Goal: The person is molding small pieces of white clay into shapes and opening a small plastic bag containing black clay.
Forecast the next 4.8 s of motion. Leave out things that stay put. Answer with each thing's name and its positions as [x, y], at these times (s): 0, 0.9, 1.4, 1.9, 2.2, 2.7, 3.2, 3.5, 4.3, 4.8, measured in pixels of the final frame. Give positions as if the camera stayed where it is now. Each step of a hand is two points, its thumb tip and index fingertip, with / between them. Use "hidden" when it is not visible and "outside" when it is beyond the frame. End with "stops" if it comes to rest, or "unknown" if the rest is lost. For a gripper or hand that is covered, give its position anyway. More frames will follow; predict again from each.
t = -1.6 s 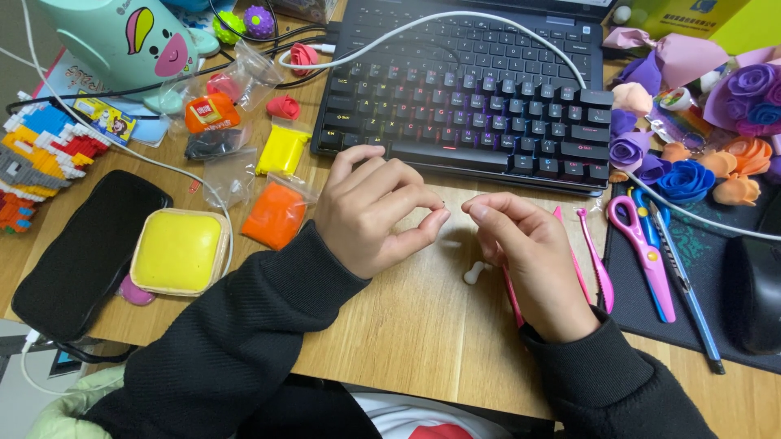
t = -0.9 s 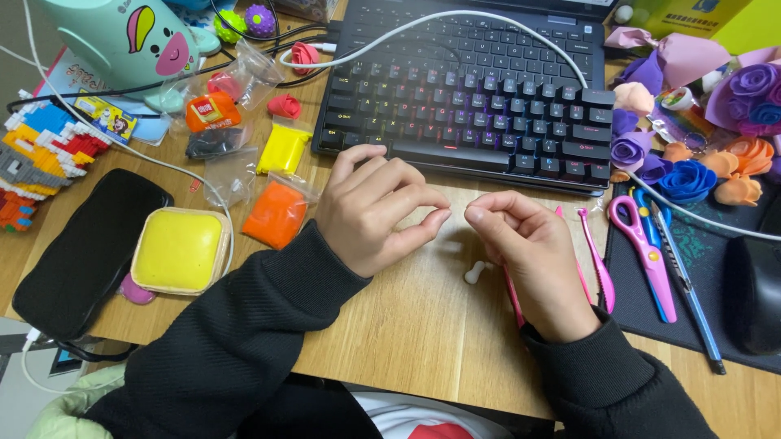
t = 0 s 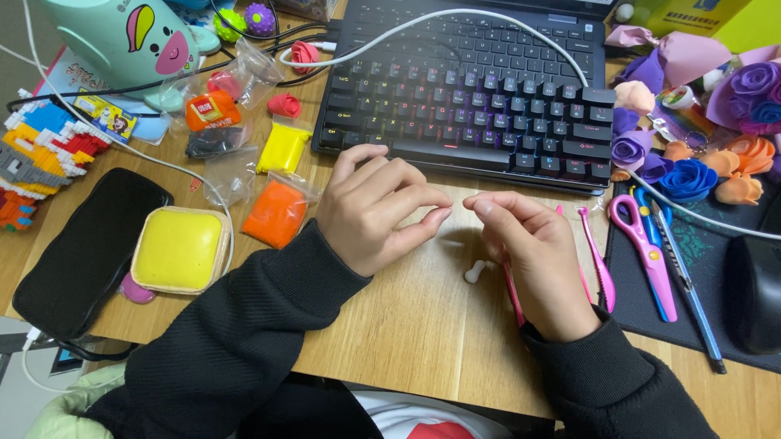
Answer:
left hand: [444, 204]/[442, 202] [447, 205]/[443, 203] [448, 207]/[444, 205] [441, 204]/[432, 209] [445, 209]/[443, 204] [446, 210]/[446, 206] [458, 235]/[460, 225] [466, 250]/[460, 239] [463, 250]/[457, 241] [462, 250]/[450, 241]
right hand: [478, 205]/[463, 207] [478, 208]/[471, 205] [477, 206]/[466, 201] [505, 190]/[488, 207] [491, 201]/[481, 200] [501, 197]/[467, 198] [484, 223]/[472, 224] [464, 236]/[478, 238] [460, 242]/[477, 240] [449, 249]/[454, 235]

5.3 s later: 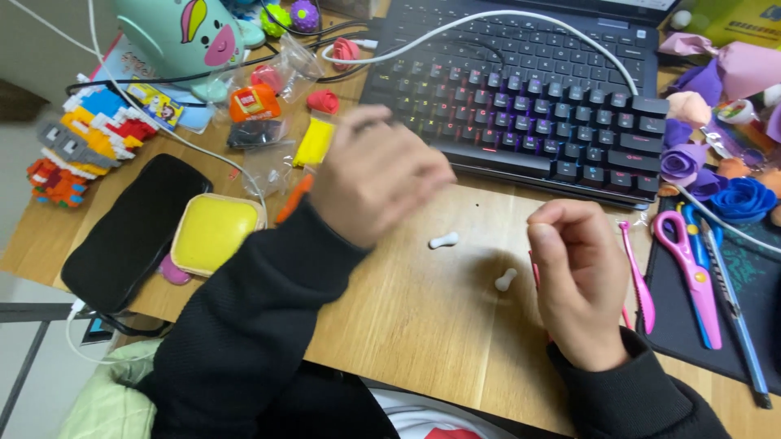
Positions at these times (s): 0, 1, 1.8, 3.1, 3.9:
tiny reddish clay bit: hidden hidden [473, 210] [470, 223] [487, 230]
left hand: [451, 170]/[438, 174] [445, 208]/[444, 207] [438, 175]/[479, 215] [454, 204]/[474, 223] [448, 185]/[487, 234]
right hand: [542, 223]/[539, 222] [548, 215]/[540, 215] [550, 212]/[518, 218] [533, 213]/[509, 217] [520, 220]/[494, 220]

